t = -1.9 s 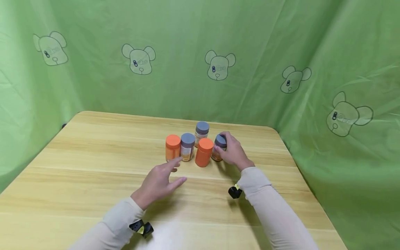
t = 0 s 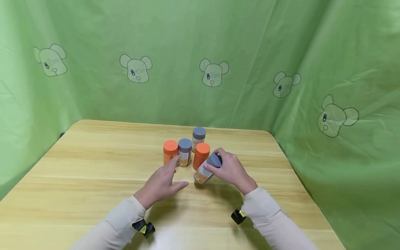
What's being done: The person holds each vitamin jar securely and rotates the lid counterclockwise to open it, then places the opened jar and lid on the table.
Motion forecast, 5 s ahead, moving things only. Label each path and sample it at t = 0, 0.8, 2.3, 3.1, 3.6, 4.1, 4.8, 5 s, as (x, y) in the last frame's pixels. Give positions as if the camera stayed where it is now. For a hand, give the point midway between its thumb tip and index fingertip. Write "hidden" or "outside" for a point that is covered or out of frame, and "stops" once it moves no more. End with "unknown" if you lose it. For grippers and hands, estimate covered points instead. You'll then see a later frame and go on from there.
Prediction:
gray vitamin jar with label: (204, 173) (194, 174) stops
gray jar lid with orange inside: (214, 160) (206, 162) (202, 165) stops
left hand: (195, 168) (203, 166) (204, 174) stops
right hand: (218, 159) (209, 162) stops

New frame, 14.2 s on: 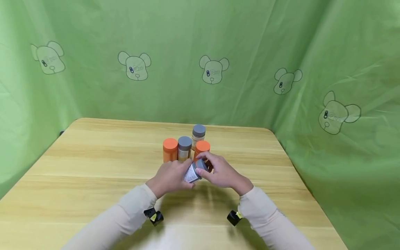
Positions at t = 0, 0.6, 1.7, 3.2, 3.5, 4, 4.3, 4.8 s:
gray vitamin jar with label: (191, 174) (191, 174) (180, 169) (145, 162) (143, 162) stops
gray jar lid with orange inside: (201, 166) (203, 166) (216, 165) (238, 170) (240, 173) stops
left hand: (204, 176) (204, 175) (191, 171) (156, 159) (154, 159) stops
right hand: (206, 164) (207, 164) (220, 165) (248, 174) stops

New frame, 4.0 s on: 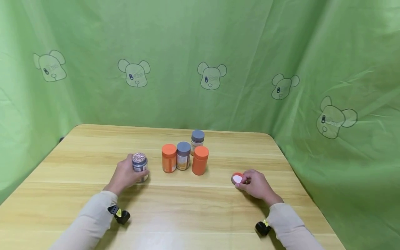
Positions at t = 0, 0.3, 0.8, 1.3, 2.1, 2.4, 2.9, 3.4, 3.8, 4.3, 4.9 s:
orange vitamin jar: (200, 164) (200, 164) (200, 164) (200, 164) (201, 164) (203, 167) (201, 175) (195, 178) stops
orange jar lid: (201, 151) (201, 151) (201, 151) (201, 151) (201, 152) (203, 155) (202, 162) (199, 166) stops
left hand: (153, 164) (152, 164) (151, 162) (149, 155) (181, 159) (188, 163) (195, 166) (206, 176) stops
right hand: (249, 183) (249, 184) (248, 181) (239, 166) (208, 154) (209, 156) (206, 159) (203, 166) (206, 166) (206, 167) (206, 162)

